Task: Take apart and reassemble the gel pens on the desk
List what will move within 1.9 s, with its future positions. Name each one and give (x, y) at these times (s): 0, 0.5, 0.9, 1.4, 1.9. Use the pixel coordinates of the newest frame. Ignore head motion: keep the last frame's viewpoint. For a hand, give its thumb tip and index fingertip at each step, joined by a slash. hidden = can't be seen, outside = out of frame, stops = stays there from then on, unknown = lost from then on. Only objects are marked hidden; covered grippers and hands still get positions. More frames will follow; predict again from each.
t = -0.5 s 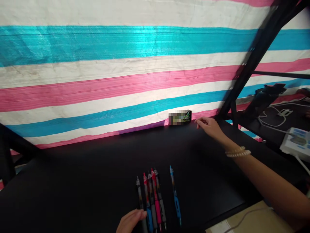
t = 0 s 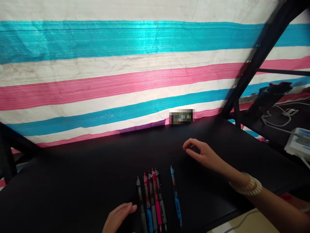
gray gel pen: (141, 205) (141, 205) (149, 210) (146, 205) (154, 198)
right hand: (186, 150)/(185, 152) (173, 194)/(170, 183) (172, 196)/(165, 189) (173, 193)/(169, 192) (175, 191)/(177, 211)

